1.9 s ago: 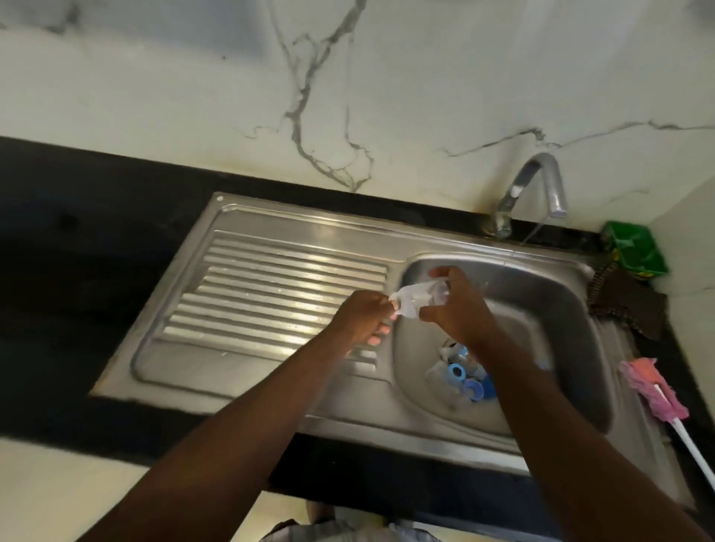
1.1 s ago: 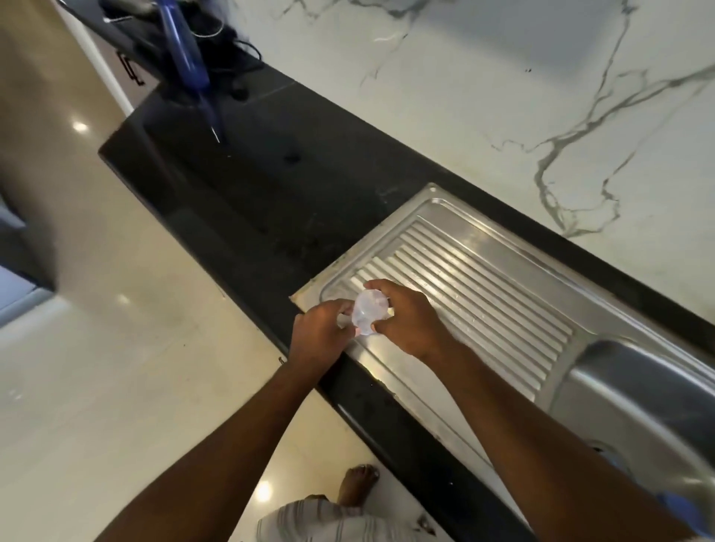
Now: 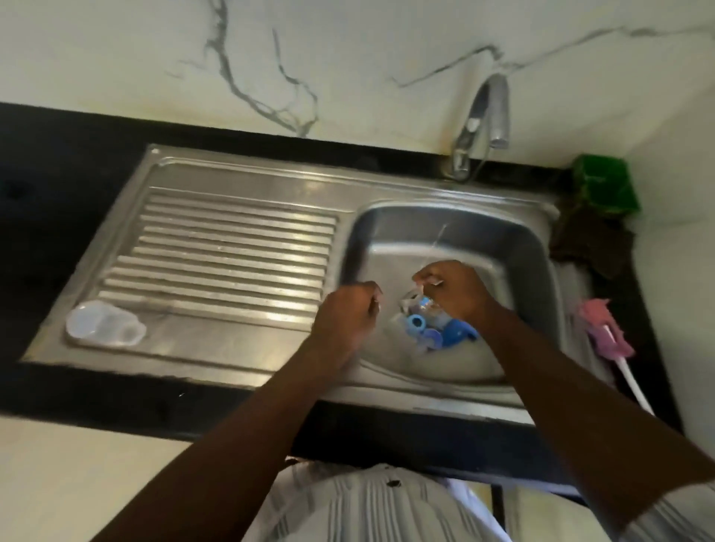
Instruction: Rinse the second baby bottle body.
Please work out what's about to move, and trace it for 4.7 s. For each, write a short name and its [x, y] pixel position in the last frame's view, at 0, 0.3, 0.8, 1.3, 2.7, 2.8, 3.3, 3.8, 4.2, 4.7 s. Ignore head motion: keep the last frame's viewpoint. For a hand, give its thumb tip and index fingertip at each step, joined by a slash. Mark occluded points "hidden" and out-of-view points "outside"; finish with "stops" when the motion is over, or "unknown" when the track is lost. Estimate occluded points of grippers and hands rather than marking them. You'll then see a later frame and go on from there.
clear baby bottle body: [402, 333] [402, 333] [410, 348] [444, 223] [459, 221] [462, 217] [463, 200] [463, 219] [475, 210] [455, 219]
left hand: [376, 303]/[378, 300] [384, 298]/[392, 297] [369, 306]/[374, 300] [429, 224]/[435, 226] [476, 211]/[468, 189] [476, 204]/[469, 192] [477, 201]/[463, 183] [456, 208]/[459, 208] [469, 219]/[473, 180] [450, 237]/[449, 215]
right hand: [430, 291]/[417, 285] [429, 323]/[432, 323] [402, 338]/[412, 335] [442, 213]/[444, 218] [464, 183]/[457, 197] [470, 182]/[460, 197] [479, 171]/[465, 187] [464, 239]/[467, 205] [473, 200]/[467, 206] [450, 223]/[455, 211]

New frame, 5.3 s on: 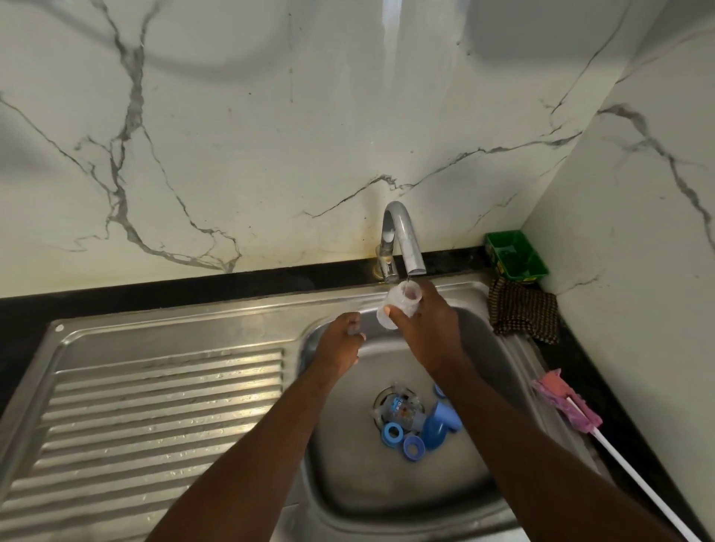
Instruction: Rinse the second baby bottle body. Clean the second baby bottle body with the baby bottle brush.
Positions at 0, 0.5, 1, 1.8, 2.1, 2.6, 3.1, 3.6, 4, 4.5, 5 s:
clear baby bottle body: [399, 304] [393, 307] [389, 321] [398, 314] [400, 310] [399, 318] [425, 388] [451, 414] [448, 411] [381, 400] [345, 398]
pink sponge bottle brush with white handle: [595, 431] [595, 431] [595, 431] [595, 431] [595, 431] [595, 431] [595, 431] [617, 451] [610, 442] [444, 448] [400, 443]
left hand: [364, 336]/[360, 319] [362, 336]/[360, 326] [360, 344]/[359, 331] [365, 317]/[373, 329] [398, 311]/[389, 300] [406, 329]/[390, 298] [428, 408]/[429, 399] [456, 423]/[455, 412] [465, 436]/[451, 412] [398, 430]/[390, 402] [367, 420]/[359, 384]
right hand: [388, 312]/[404, 290] [383, 313]/[399, 293] [381, 320]/[398, 297] [388, 323]/[402, 300] [398, 335]/[412, 306] [409, 347]/[409, 322] [442, 383]/[429, 363] [618, 459]/[622, 452] [605, 456]/[616, 454] [453, 445]/[459, 452] [420, 439]/[432, 460]

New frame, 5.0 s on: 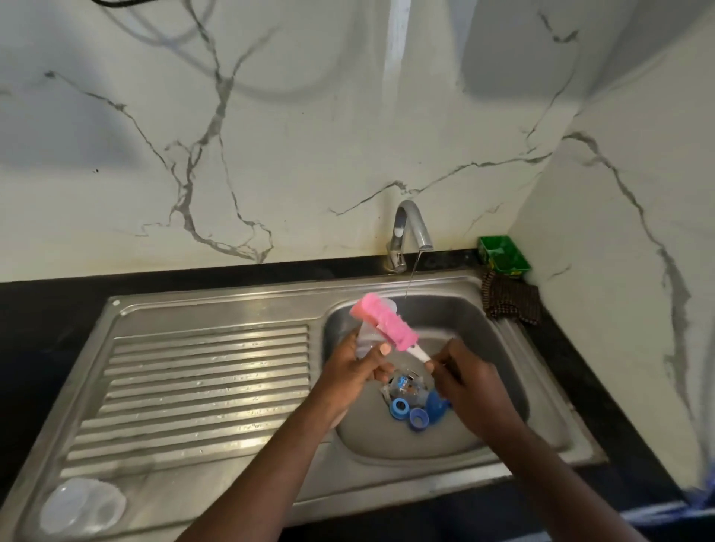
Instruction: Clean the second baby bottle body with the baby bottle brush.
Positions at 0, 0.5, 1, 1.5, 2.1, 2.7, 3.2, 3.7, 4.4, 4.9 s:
clear baby bottle body: [374, 333] [398, 329] [443, 318] [436, 310] [429, 315] [435, 321] [436, 312] [435, 317] [440, 307] [434, 315]
pink sponge bottle brush with white handle: [419, 353] [443, 354] [475, 348] [469, 344] [478, 337] [477, 338] [483, 333] [483, 331] [484, 343] [481, 332]
left hand: [392, 345]/[384, 326] [408, 339]/[411, 330] [433, 326]/[441, 320] [425, 314]/[439, 311] [428, 316]/[440, 315] [429, 315]/[447, 320] [429, 306]/[449, 313] [426, 312]/[442, 313] [440, 308]/[454, 308] [459, 328]/[440, 310]
right hand: [431, 364]/[442, 373] [457, 367]/[468, 377] [492, 358]/[503, 368] [489, 353]/[495, 359] [491, 353]/[500, 359] [488, 351]/[500, 358] [497, 344]/[503, 352] [496, 344]/[504, 351] [500, 352]/[512, 365] [493, 344]/[509, 355]

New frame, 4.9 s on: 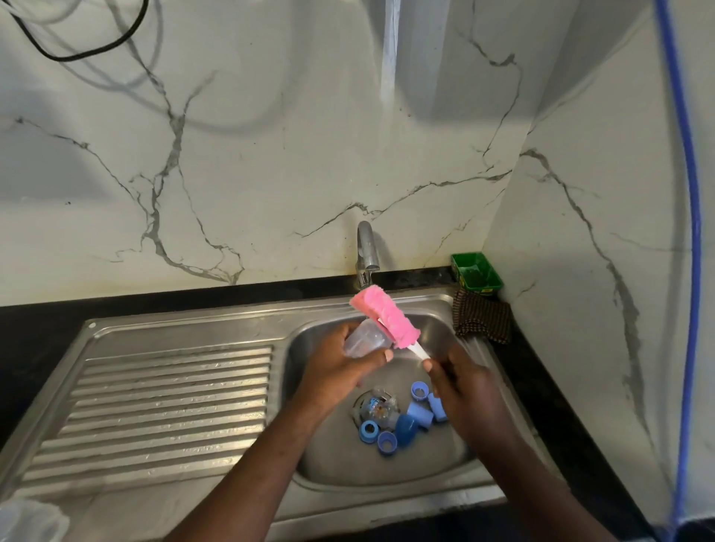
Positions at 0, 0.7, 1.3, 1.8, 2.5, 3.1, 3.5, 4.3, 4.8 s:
clear baby bottle body: [368, 336] [365, 338] [356, 338] [357, 337] [360, 345] [364, 347] [357, 343] [345, 331] [344, 332]
pink sponge bottle brush with white handle: [420, 352] [411, 356] [429, 370] [435, 372] [432, 372] [421, 348] [402, 348] [398, 350] [407, 357]
left hand: [391, 349]/[375, 331] [379, 356]/[358, 319] [375, 345]/[364, 333] [373, 348]/[358, 331] [367, 345]/[366, 333] [379, 372]/[369, 328] [352, 371]/[345, 332] [346, 359]/[331, 326] [350, 357]/[331, 325]
right hand: [428, 365]/[439, 376] [420, 370]/[429, 380] [438, 383]/[443, 388] [444, 385]/[453, 393] [443, 385]/[454, 391] [435, 363]/[439, 361] [419, 363]/[420, 358] [413, 362]/[413, 364] [422, 384]/[423, 379]

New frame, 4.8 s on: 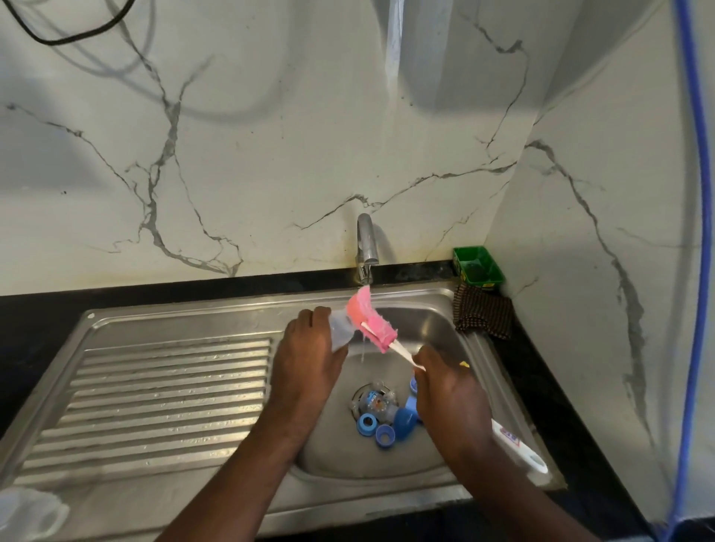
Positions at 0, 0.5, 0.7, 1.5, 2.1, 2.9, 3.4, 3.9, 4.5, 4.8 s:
clear baby bottle body: [341, 327] [322, 340] [324, 346] [319, 365] [340, 370] [310, 345] [327, 325] [326, 285] [324, 286] [320, 290]
pink sponge bottle brush with white handle: [404, 353] [430, 359] [421, 366] [411, 378] [421, 379] [399, 352] [390, 336] [387, 316] [376, 327] [373, 337]
left hand: [346, 352]/[328, 319] [344, 359]/[328, 331] [343, 373]/[330, 333] [336, 389]/[328, 347] [350, 393]/[346, 357] [320, 363]/[312, 327] [333, 338]/[321, 299] [323, 286]/[314, 257] [341, 261]/[337, 269] [323, 265]/[329, 265]
right hand: [420, 380]/[421, 375] [437, 373]/[425, 339] [432, 382]/[413, 353] [380, 391]/[365, 343] [393, 377]/[381, 361] [426, 360]/[423, 361] [415, 342]/[412, 336] [407, 329]/[424, 333] [390, 338]/[408, 359] [390, 347]/[386, 376]

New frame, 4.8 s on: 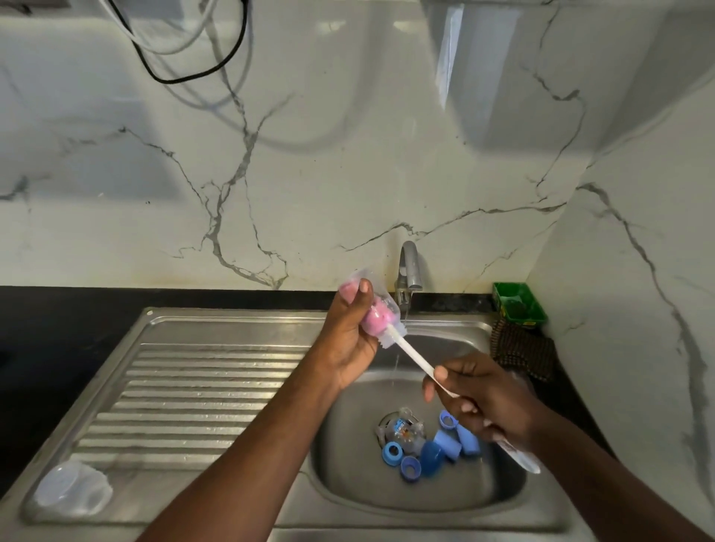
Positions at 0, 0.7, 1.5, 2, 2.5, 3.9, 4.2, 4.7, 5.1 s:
clear baby bottle body: [373, 308] [379, 302] [366, 294] [373, 285] [370, 282] [376, 288] [372, 287] [388, 274] [394, 274]
pink sponge bottle brush with white handle: [418, 359] [422, 359] [418, 339] [425, 338] [420, 337] [415, 348] [417, 349] [428, 344] [432, 343]
left hand: [380, 285]/[381, 285] [387, 288]/[387, 283] [383, 281]/[369, 268] [376, 283]/[355, 259] [370, 278]/[357, 256] [352, 261]/[380, 262] [344, 259]/[382, 263] [362, 250]/[395, 249] [373, 241]/[406, 248]
right hand: [435, 371]/[428, 400] [435, 367]/[424, 397] [433, 357]/[437, 366] [434, 353]/[441, 338] [431, 335]/[418, 337] [411, 351]/[412, 359] [419, 336]/[404, 346] [424, 335]/[414, 348] [437, 337]/[420, 362]

